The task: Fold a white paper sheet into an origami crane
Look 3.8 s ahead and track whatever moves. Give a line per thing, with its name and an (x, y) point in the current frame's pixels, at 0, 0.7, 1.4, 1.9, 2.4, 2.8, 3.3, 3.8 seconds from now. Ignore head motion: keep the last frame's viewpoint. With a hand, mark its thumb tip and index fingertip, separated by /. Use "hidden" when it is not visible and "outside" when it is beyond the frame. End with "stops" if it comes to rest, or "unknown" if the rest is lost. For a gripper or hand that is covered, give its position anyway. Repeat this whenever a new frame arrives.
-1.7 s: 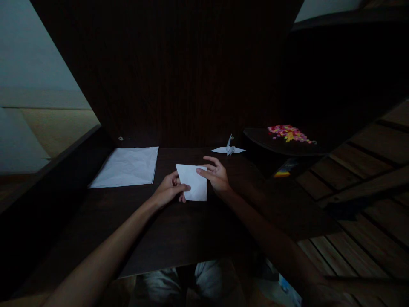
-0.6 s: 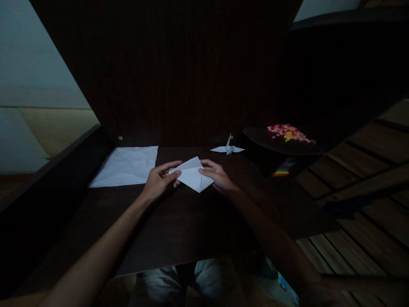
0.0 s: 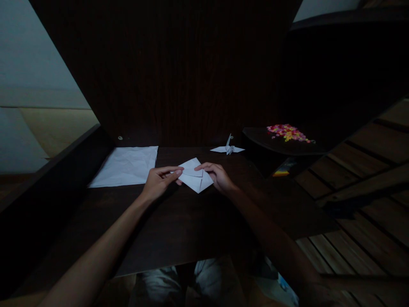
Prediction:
folded white origami paper: (194, 175) (193, 178) (185, 165) (193, 161) (194, 177) (190, 175) (188, 172) (188, 178)
left hand: (184, 173)/(184, 169) (187, 179)/(189, 176) (177, 170)/(176, 161) (191, 185)/(197, 174) (186, 175)/(182, 158) (186, 175)/(182, 162) (187, 177)/(181, 161) (183, 183)/(183, 168)
right hand: (203, 169)/(198, 170) (194, 174)/(191, 170) (201, 165)/(199, 162) (192, 173)/(187, 171) (195, 175)/(190, 175) (192, 178)/(189, 178) (196, 171)/(197, 167) (195, 177)/(195, 176)

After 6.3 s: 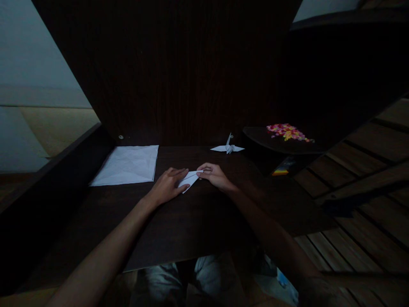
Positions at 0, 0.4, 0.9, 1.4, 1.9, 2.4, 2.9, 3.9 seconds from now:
folded white origami paper: (189, 180) (186, 181) (190, 189) (191, 193) (189, 188) (175, 167) (184, 176) (190, 175)
left hand: (189, 185)/(189, 171) (189, 178)/(189, 171) (195, 187)/(195, 182) (196, 192)/(196, 191) (194, 187)/(192, 186) (178, 166)/(173, 161) (188, 174)/(182, 167) (192, 177)/(187, 163)
right hand: (196, 174)/(198, 171) (197, 171)/(200, 162) (194, 170)/(196, 165) (194, 173)/(188, 172) (197, 168)/(199, 172) (193, 176)/(195, 178) (188, 189)/(190, 189) (193, 172)/(192, 159)

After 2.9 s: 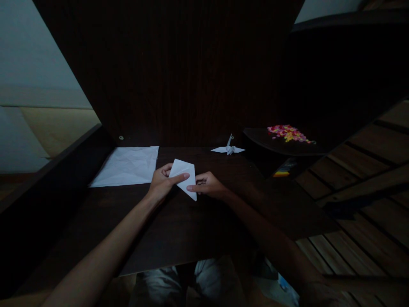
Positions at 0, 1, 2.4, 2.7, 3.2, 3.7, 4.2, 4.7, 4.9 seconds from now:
folded white origami paper: (185, 177) (190, 177) (192, 182) (190, 184) stops
left hand: (189, 175)/(183, 169) (193, 178)/(187, 164) (187, 170)/(189, 169) (189, 175)/(188, 170) (191, 182)/(186, 161) (186, 173)/(187, 162) (183, 170)/(184, 161) (193, 183)/(186, 162) (193, 183)/(185, 165)
right hand: (188, 190)/(190, 191) (194, 173)/(193, 160) (198, 171)/(195, 171) (195, 175)/(195, 172) stops

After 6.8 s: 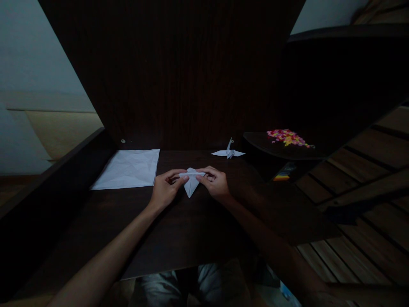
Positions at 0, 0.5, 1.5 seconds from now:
left hand: (188, 178)/(187, 172) (191, 180)/(191, 180) (188, 177)/(186, 184)

